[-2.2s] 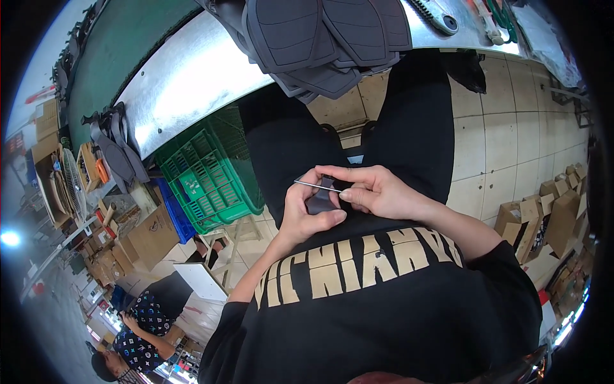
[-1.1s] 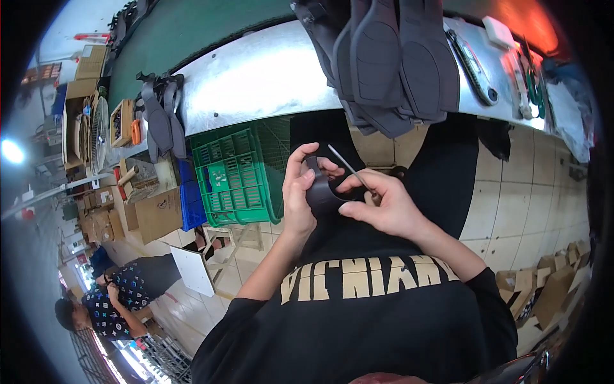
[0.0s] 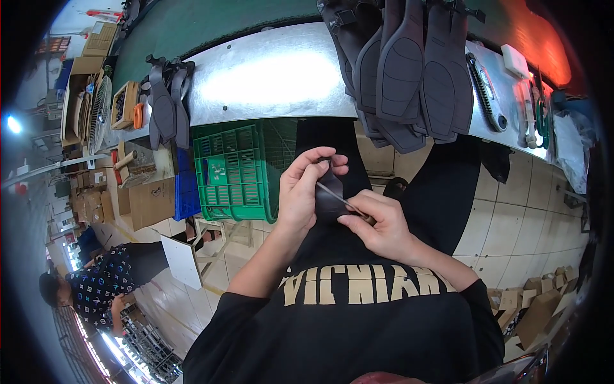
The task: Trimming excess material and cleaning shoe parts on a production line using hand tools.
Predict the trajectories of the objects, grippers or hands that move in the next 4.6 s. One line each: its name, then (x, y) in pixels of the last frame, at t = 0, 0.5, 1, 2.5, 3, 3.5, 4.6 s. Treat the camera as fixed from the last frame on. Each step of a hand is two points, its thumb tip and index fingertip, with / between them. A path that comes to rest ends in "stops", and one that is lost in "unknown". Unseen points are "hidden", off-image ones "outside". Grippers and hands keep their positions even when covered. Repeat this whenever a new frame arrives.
dark grey rubber shoe part: (329, 195) (329, 197) (330, 196) (341, 189) (348, 207) (347, 212) (348, 218)
thin metal trimming blade with handle: (345, 203) (344, 207) (344, 207) (366, 203) (361, 197) (356, 202) (358, 206)
left hand: (323, 163)/(330, 149) (322, 168)/(337, 147) (326, 167)/(335, 141) (351, 201)/(346, 154) (359, 210)/(362, 185) (353, 218)/(357, 202) (353, 221)/(355, 217)
right hand: (345, 221)/(347, 212) (345, 224)/(348, 216) (345, 224)/(349, 215) (360, 213)/(358, 207) (373, 210)/(357, 173) (362, 213)/(350, 183) (362, 215)/(349, 189)

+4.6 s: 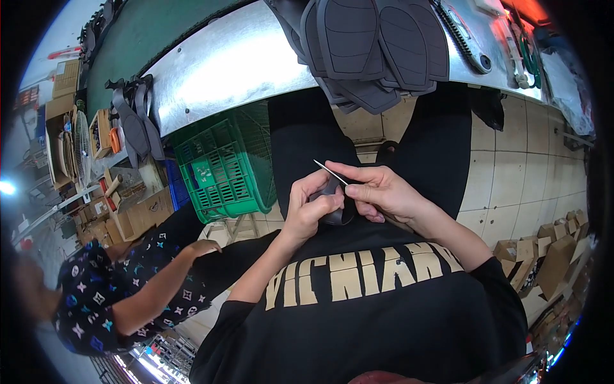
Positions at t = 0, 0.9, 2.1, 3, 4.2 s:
dark grey rubber shoe part: (332, 196) (319, 188) (308, 173) (304, 168) (262, 201)
thin metal trimming blade with handle: (341, 180) (361, 141) (331, 162) (348, 132) (316, 137)
left hand: (337, 198)/(340, 194) (306, 167)/(318, 136) (294, 143)/(297, 119) (317, 179)/(304, 129) (258, 181)/(268, 143)
right hand: (347, 190)/(328, 163) (356, 167)/(339, 157) (330, 192)/(329, 179) (348, 165)/(334, 148) (323, 148)/(299, 137)

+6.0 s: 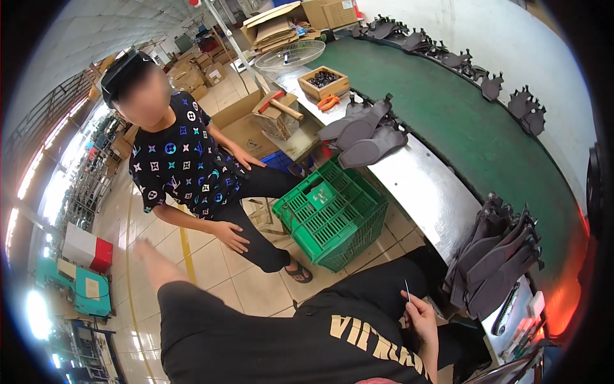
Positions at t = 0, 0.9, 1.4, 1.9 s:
thin metal trimming blade with handle: (409, 294) (434, 315) (441, 307) (543, 303)
left hand: (144, 240)/(137, 238) (411, 288)/(415, 292) (426, 314)/(435, 309) (422, 289)/(420, 288)
right hand: (408, 305)/(403, 294) (421, 320)/(417, 319) (433, 319)/(426, 312) (537, 310)/(539, 306)

